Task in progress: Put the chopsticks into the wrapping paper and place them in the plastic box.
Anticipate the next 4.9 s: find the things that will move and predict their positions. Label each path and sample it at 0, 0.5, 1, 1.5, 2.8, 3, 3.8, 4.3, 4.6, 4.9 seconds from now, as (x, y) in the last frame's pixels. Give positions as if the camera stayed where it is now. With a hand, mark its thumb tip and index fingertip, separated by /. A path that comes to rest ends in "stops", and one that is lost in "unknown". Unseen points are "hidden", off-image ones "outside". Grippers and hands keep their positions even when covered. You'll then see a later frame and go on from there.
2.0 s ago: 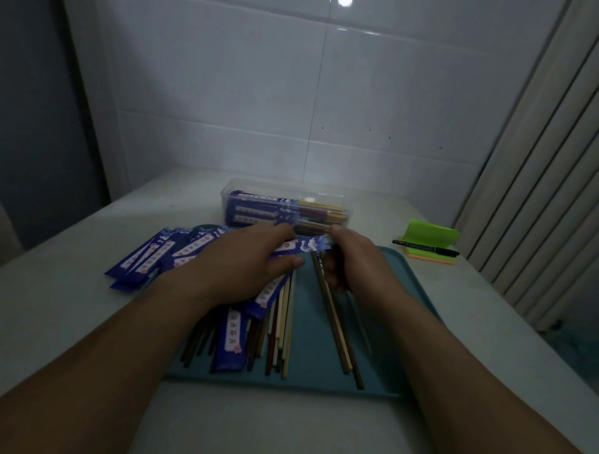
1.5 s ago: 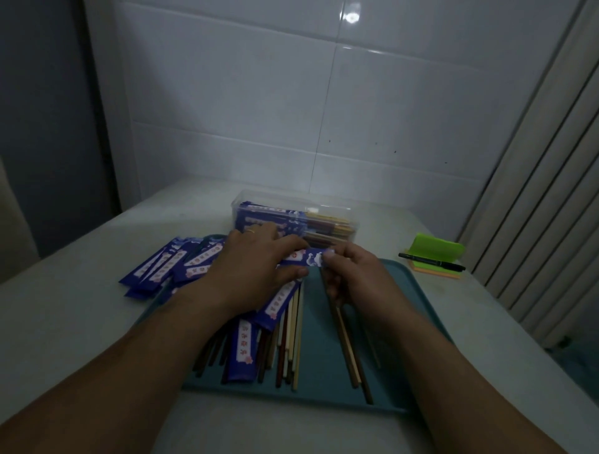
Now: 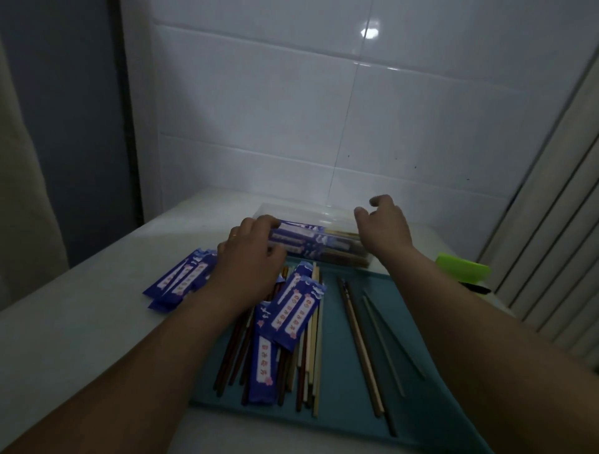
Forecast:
pair of pale green chopsticks: (387, 339) (387, 339) (368, 312) (366, 315) (376, 289) (378, 289) (387, 277) (382, 278) (392, 275) (412, 266)
blue paper chopstick sleeve: (298, 314) (314, 302) (316, 297) (330, 282) (339, 293) (340, 292) (338, 271) (346, 282) (325, 286) (328, 286)
left hand: (279, 241)/(280, 221) (327, 315)/(306, 299) (322, 299)/(308, 300) (333, 290)/(324, 288) (357, 320)/(357, 316) (361, 312)/(353, 314) (332, 277)/(341, 283) (343, 288)/(337, 295) (345, 294)/(330, 287) (347, 297)/(333, 290)
right hand: (360, 208)/(372, 201) (382, 295)/(389, 307) (365, 321)/(388, 326) (358, 326)/(381, 326) (380, 279)/(376, 278) (377, 280)/(372, 280) (391, 256)/(383, 274) (385, 258)/(374, 274) (399, 254)/(389, 270) (421, 249)/(414, 264)

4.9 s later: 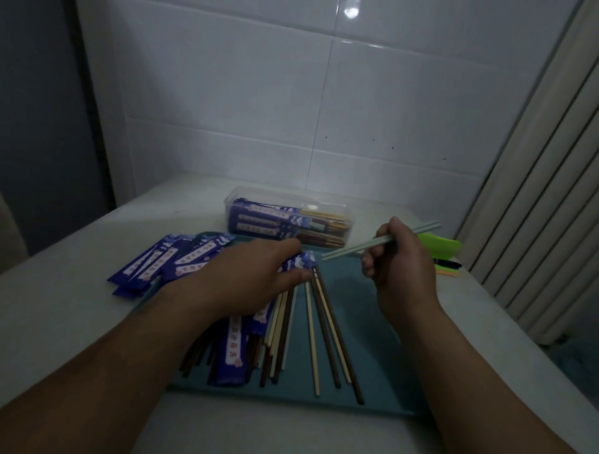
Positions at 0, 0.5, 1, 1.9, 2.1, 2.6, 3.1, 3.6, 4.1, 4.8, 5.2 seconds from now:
pair of pale green chopsticks: (379, 241) (354, 242) (329, 254) hidden hidden (325, 199) (316, 211) stops
blue paper chopstick sleeve: (295, 262) (300, 255) (309, 262) (301, 265) (293, 253) (292, 197) (273, 204) stops
pair of bamboo chopsticks with blue patterned ends: (322, 328) (322, 328) (322, 328) (322, 328) (322, 328) (322, 328) (322, 328) (322, 328) (322, 328) (319, 322) (314, 343)
blue paper chopstick sleeve: (261, 317) (261, 317) (261, 317) (261, 317) (261, 317) (261, 317) (261, 317) (258, 315) (273, 260) (265, 243) (273, 244)
pair of dark brown chopsticks: (333, 331) (333, 331) (333, 331) (333, 331) (333, 331) (333, 331) (333, 331) (333, 331) (337, 324) (330, 312) (350, 326)
left hand: (314, 272)/(301, 266) (316, 259)/(313, 262) (304, 258)/(304, 267) (301, 250)/(301, 257) (272, 219)/(280, 214) (227, 200)/(239, 199) (249, 218)/(250, 217) (289, 285)/(266, 275) (279, 273)/(266, 272) (278, 246)/(272, 250) (283, 257)/(276, 258)
right hand: (388, 223)/(379, 237) (362, 222)/(349, 238) (360, 230)/(348, 245) (312, 255)/(308, 271) (335, 248)/(330, 256) (330, 206)/(327, 205) (331, 193)/(338, 200) (317, 288)/(327, 293) (333, 283)/(329, 282) (311, 279)/(332, 296) (291, 291)/(313, 299)

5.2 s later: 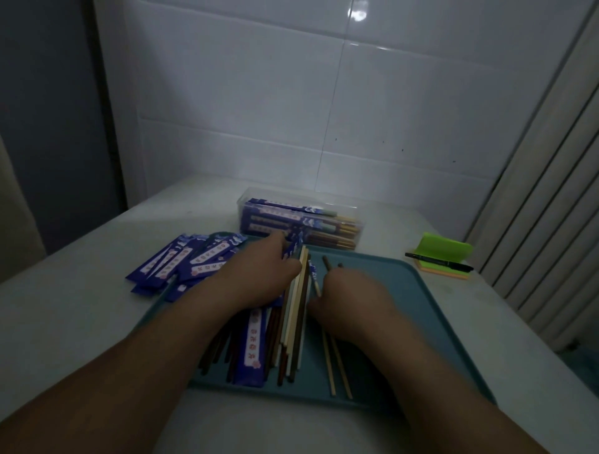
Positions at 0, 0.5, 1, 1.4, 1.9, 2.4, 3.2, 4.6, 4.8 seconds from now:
pair of bamboo chopsticks with blue patterned ends: (330, 344) (344, 270) (365, 250) (374, 249) (383, 244) (383, 240) (349, 253) (318, 256) (329, 244)
blue paper chopstick sleeve: (294, 245) (313, 256) (313, 251) (316, 236) (307, 255) (307, 266) (313, 264) (299, 260) (286, 243)
left hand: (299, 258)/(292, 259) (327, 264)/(316, 285) (321, 259)/(325, 275) (317, 237)/(320, 264) (324, 265)/(310, 261) (326, 270)/(314, 276) (314, 257)/(306, 272) (302, 243)/(292, 259) (273, 217)/(275, 210)
right hand: (306, 292)/(328, 301) (356, 250)/(351, 268) (357, 240)/(355, 253) (370, 236)/(366, 248) (381, 231)/(377, 244) (382, 223)/(376, 238) (393, 228)/(386, 238) (355, 243)/(350, 251) (368, 239)/(363, 243)

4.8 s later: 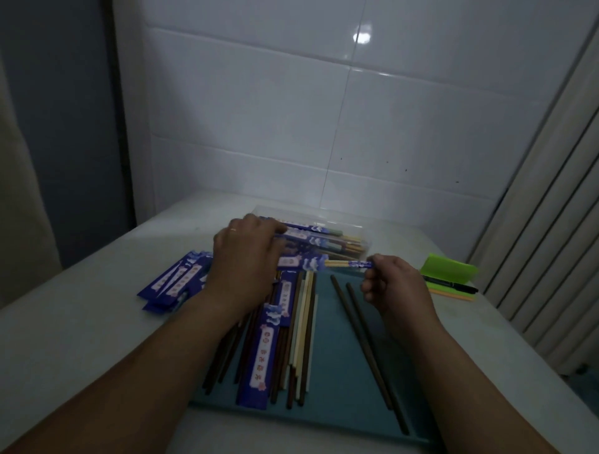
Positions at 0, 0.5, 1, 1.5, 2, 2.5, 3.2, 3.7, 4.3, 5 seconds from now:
pair of bamboo chopsticks with blue patterned ends: (335, 264) (350, 220) (341, 233) (341, 233) (341, 233) (341, 233) hidden hidden hidden hidden
blue paper chopstick sleeve: (292, 262) (304, 214) (288, 223) stops
pair of dark brown chopsticks: (370, 346) (370, 346) (370, 346) (370, 342) (347, 294) (347, 296) (380, 292) (369, 294) (406, 251) (374, 254)
blue paper chopstick sleeve: (263, 357) (263, 357) (263, 357) (263, 357) (263, 357) (263, 357) (287, 306) (327, 286) stops
left hand: (281, 236)/(282, 229) (253, 225)/(259, 217) (253, 223)/(255, 215) (282, 245)/(285, 245) (283, 268)/(273, 273) (282, 303)/(273, 294) (315, 253)/(315, 266) (341, 300)/(333, 271) (334, 292)/(331, 279) (333, 295)/(329, 280)
right hand: (373, 258)/(368, 262) (384, 223)/(379, 224) (357, 221)/(359, 228) (343, 309)/(378, 321) (344, 308)/(363, 310) (347, 311)/(359, 311) (356, 265)/(355, 272) (345, 268)/(350, 280) (395, 234)/(382, 256) (355, 256)/(348, 265)

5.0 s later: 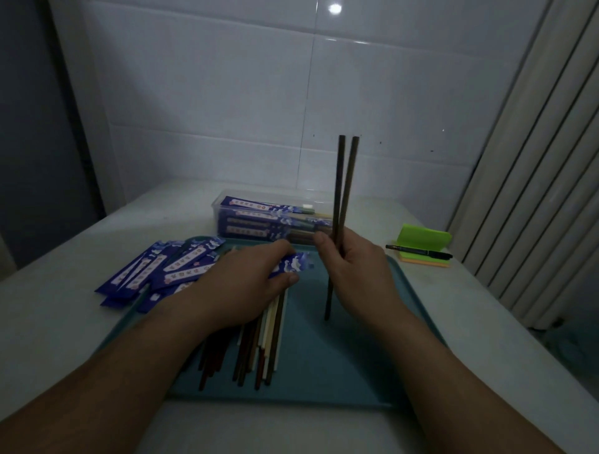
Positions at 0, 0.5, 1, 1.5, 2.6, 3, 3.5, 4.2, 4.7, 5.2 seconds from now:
pair of dark brown chopsticks: (339, 227) (400, 220) (363, 231) (346, 239) (316, 257) (324, 252) (335, 226) (307, 203) (306, 212) (307, 212)
blue paper chopstick sleeve: (286, 266) (291, 265) (295, 258) (291, 258) (283, 263) (280, 259) (271, 221) (261, 204) (263, 210) (264, 209)
left hand: (300, 273)/(297, 259) (300, 274)/(303, 258) (307, 264)/(306, 263) (295, 259)/(292, 267) (293, 265)/(291, 262) (286, 266)/(287, 249) (233, 216)/(230, 197) (220, 217)/(219, 203) (230, 222)/(227, 206) (233, 224)/(232, 212)
right hand: (319, 232)/(314, 242) (385, 208)/(368, 229) (336, 218)/(325, 235) (328, 225)/(318, 245) (352, 231)/(339, 244) (361, 229)/(347, 243) (370, 221)/(363, 226) (326, 192)/(338, 211) (321, 200)/(338, 218) (316, 202)/(339, 212)

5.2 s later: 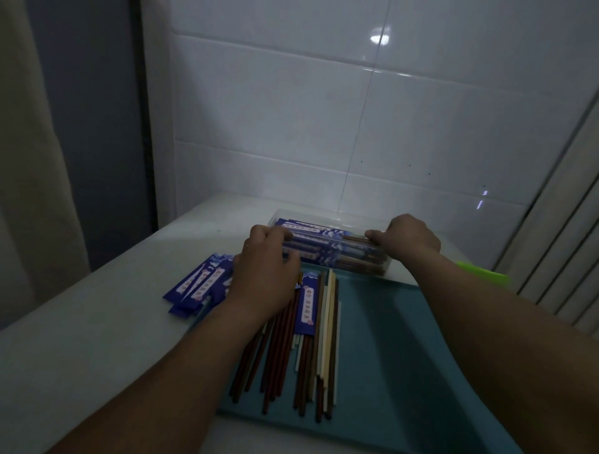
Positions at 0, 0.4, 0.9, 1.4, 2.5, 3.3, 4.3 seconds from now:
pair of pale green chopsticks: (337, 352) (337, 352) (337, 352) (343, 354) (358, 309) (378, 286) (378, 288)
blue paper chopstick sleeve: (241, 275) (241, 275) (241, 275) (241, 275) (241, 275) hidden (301, 265)
left hand: (293, 248)/(292, 235) (309, 284)/(302, 282) (335, 309)/(313, 306) (331, 324)/(319, 310) (350, 295)/(328, 305) (317, 264)/(312, 264) (301, 265)/(292, 261)
right hand: (368, 231)/(390, 242) (333, 275)/(338, 287) (332, 300)/(343, 308) (334, 321)/(349, 319) (360, 294)/(358, 305) (387, 260)/(380, 276) (385, 263)/(376, 280)

